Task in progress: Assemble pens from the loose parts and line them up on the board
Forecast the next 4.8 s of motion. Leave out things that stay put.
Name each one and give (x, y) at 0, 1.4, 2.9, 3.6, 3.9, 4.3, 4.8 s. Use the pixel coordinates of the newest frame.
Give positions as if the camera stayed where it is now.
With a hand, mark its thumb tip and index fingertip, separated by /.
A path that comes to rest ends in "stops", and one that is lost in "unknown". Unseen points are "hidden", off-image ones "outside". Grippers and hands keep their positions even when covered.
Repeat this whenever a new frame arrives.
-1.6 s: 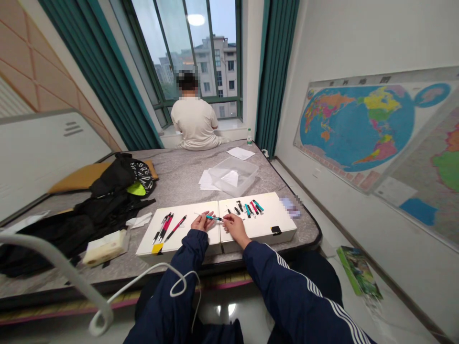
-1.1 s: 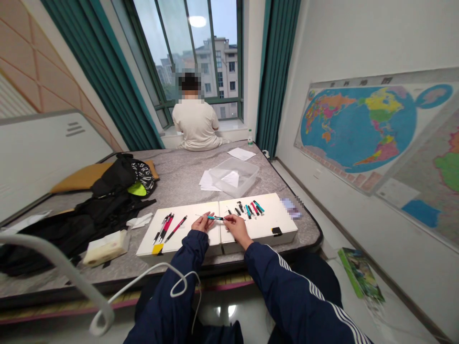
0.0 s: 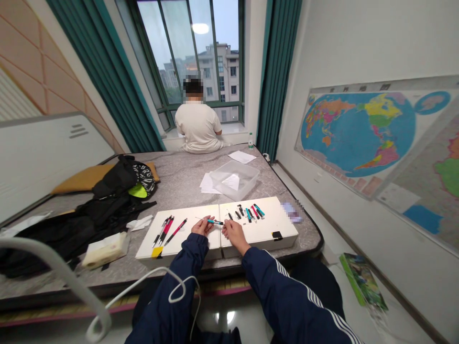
teal and black pen: (214, 222) (214, 223) (212, 224) (210, 228) (206, 230) stops
right hand: (225, 222)/(224, 228) (224, 224)/(223, 229) (253, 231)/(253, 232) (243, 216)/(244, 216) (251, 203)/(251, 205) (232, 215)/(234, 215) (231, 218)/(234, 218)

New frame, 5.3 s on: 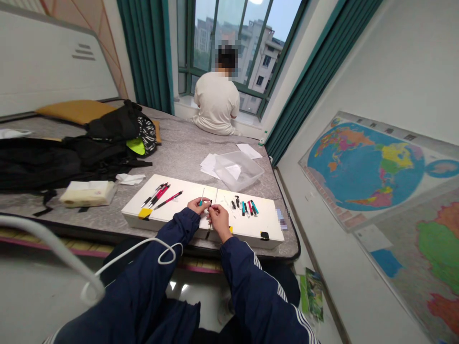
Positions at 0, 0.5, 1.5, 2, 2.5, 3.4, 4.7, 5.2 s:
right hand: (209, 208)/(209, 208) (211, 211)/(211, 208) (259, 214)/(257, 213) (259, 214)/(258, 215) (251, 210)/(250, 211) (214, 204)/(209, 202) (254, 219)/(252, 217) (251, 218)/(251, 215)

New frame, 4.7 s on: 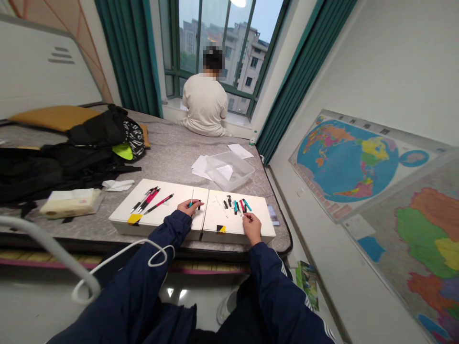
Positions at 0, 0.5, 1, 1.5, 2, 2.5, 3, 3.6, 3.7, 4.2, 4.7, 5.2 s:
teal and black pen: (192, 204) (192, 204) (192, 203) (194, 203) (196, 203) (196, 204) (196, 204) (196, 203) (195, 204) (196, 205) (187, 205) (181, 213)
left hand: (201, 202)/(199, 202) (200, 202)/(199, 201) (199, 202)/(199, 198) (200, 201)/(197, 201) (201, 203)/(197, 202) (202, 204)/(198, 203) (202, 203)/(199, 203) (203, 204)/(201, 202) (203, 204)/(202, 201) (204, 205)/(203, 203) (188, 193)/(197, 193) (192, 212)/(192, 212)
right hand: (246, 217)/(244, 215) (243, 216)/(243, 213) (243, 215)/(242, 214) (210, 211)/(209, 210) (208, 210)/(208, 209) (211, 207)/(208, 212) (210, 208)/(207, 212) (208, 209)/(207, 211) (208, 209)/(206, 211) (207, 211)/(207, 209) (213, 209)/(213, 207) (210, 212)/(209, 210)

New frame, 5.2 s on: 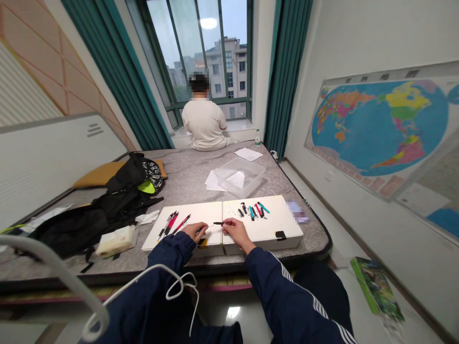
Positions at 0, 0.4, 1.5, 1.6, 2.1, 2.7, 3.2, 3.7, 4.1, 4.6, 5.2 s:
teal and black pen: (198, 232) (197, 229) hidden hidden hidden (218, 222) (217, 221) (218, 221) (218, 221) (218, 220) (216, 217)
left hand: (207, 228)/(209, 228) (206, 227)/(207, 226) (214, 222)/(226, 214) (215, 222)/(226, 214) (215, 225)/(225, 215) (213, 222)/(215, 219) (211, 223)/(213, 219) (215, 225)/(214, 220) (211, 224)/(211, 223) (211, 222)/(208, 216) (208, 222)/(205, 212)
right hand: (224, 225)/(224, 223) (224, 225)/(224, 223) (224, 221)/(223, 229) (225, 221)/(223, 228) (222, 224)/(223, 225) (226, 221)/(228, 221) (222, 223)/(225, 221) (227, 218)/(228, 219) (227, 219)/(228, 219) (230, 216)/(231, 217) (226, 221)/(228, 219)

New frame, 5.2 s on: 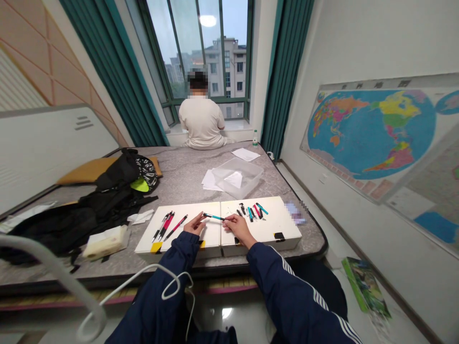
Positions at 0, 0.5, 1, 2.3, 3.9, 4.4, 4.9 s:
teal and black pen: (214, 217) (209, 222) hidden hidden (162, 225) stops
left hand: (206, 222)/(203, 212) (213, 218)/(201, 208) (180, 214)/(178, 215) unknown
right hand: (225, 221)/(226, 220) (216, 235)/(217, 229) (221, 225)/(221, 228) (223, 223)/(223, 228) (223, 222)/(223, 228) (223, 222)/(223, 228) (252, 201)/(252, 204)

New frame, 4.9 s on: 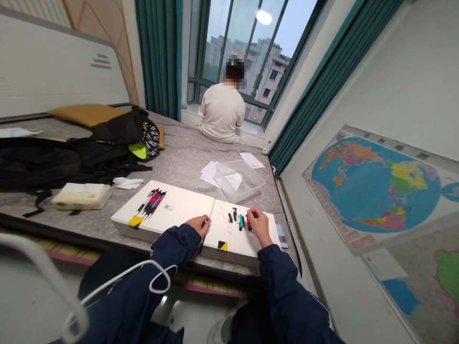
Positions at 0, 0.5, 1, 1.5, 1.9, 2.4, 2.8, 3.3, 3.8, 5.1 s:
teal pen barrel: (255, 214) (255, 214) (255, 214) (257, 218) (213, 224) (210, 215) stops
right hand: (250, 212)/(248, 214) (271, 226)/(270, 223) (262, 226)/(261, 224) (260, 224)/(260, 223) (220, 226)/(218, 223) (254, 225)/(252, 225) (252, 226)/(249, 227) stops

